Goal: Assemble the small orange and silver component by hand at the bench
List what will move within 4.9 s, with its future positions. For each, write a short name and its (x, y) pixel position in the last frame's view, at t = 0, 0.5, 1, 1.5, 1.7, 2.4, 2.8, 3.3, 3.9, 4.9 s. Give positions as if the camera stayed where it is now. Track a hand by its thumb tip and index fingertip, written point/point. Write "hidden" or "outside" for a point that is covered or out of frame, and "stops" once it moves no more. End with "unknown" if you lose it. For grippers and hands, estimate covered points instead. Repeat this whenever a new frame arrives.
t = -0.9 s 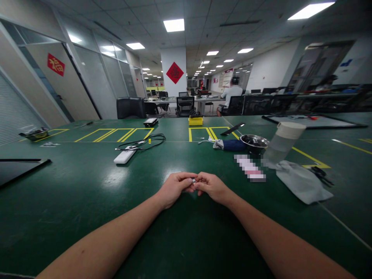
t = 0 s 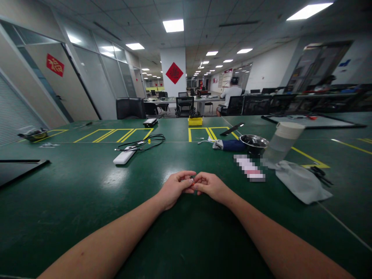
small silver metal component: (192, 180) (190, 176) hidden hidden hidden (172, 186) (188, 184) (188, 188) (182, 182) (189, 185)
small orange plastic piece: hidden hidden hidden hidden hidden hidden (204, 189) hidden hidden (194, 185)
left hand: (195, 181)/(196, 174) (190, 176)/(191, 175) (204, 197)/(203, 191) (131, 186)/(128, 189) (88, 193)/(85, 196) (174, 185)/(176, 184) (186, 188)/(194, 180) (190, 192)/(194, 189) (190, 188)/(191, 185) (192, 186)/(193, 180)
right hand: (193, 186)/(193, 184) (199, 173)/(193, 180) (212, 163)/(204, 172) (206, 166)/(202, 176) (205, 168)/(201, 177) (201, 171)/(199, 179) (209, 172)/(208, 177) (192, 197)/(195, 194) (195, 184)/(194, 184) (195, 187)/(193, 183)

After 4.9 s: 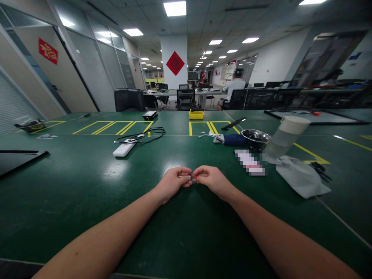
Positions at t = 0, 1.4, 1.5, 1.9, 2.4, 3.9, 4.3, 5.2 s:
right hand: (196, 180)/(193, 176) (196, 177)/(194, 175) (196, 177)/(194, 175) (196, 178)/(194, 176) (196, 178)/(194, 176) (196, 177)/(194, 176) (196, 179)/(193, 176) (198, 171)/(194, 176)

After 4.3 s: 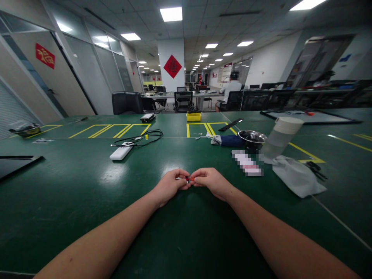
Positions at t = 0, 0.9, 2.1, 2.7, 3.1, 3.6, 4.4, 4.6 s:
right hand: (193, 181)/(190, 179) (195, 173)/(191, 178) (193, 182)/(190, 179) stops

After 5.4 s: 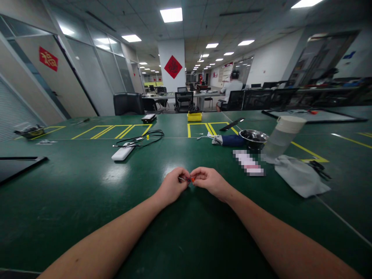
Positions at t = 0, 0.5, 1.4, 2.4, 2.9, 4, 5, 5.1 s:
small silver metal component: (184, 179) (186, 180) (185, 180) (191, 178) (191, 179) (191, 184) stops
left hand: (187, 183)/(190, 179) (189, 183)/(190, 179) (189, 183)/(191, 180) (193, 180)/(191, 178) (193, 180)/(190, 179) (194, 188)/(192, 180) stops

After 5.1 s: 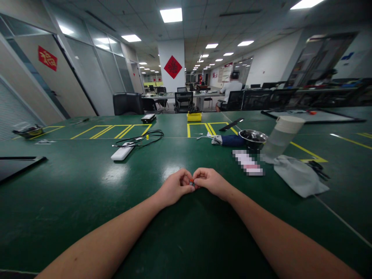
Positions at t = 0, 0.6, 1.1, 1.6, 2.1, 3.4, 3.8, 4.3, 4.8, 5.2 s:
left hand: (195, 190)/(193, 182) (195, 191)/(193, 183) (195, 189)/(195, 183) (193, 185)/(193, 178) (190, 182)/(192, 178) (189, 181)/(194, 177) (190, 181)/(194, 178) (190, 181)/(194, 177) (190, 178)/(194, 176) (189, 178)/(192, 174)

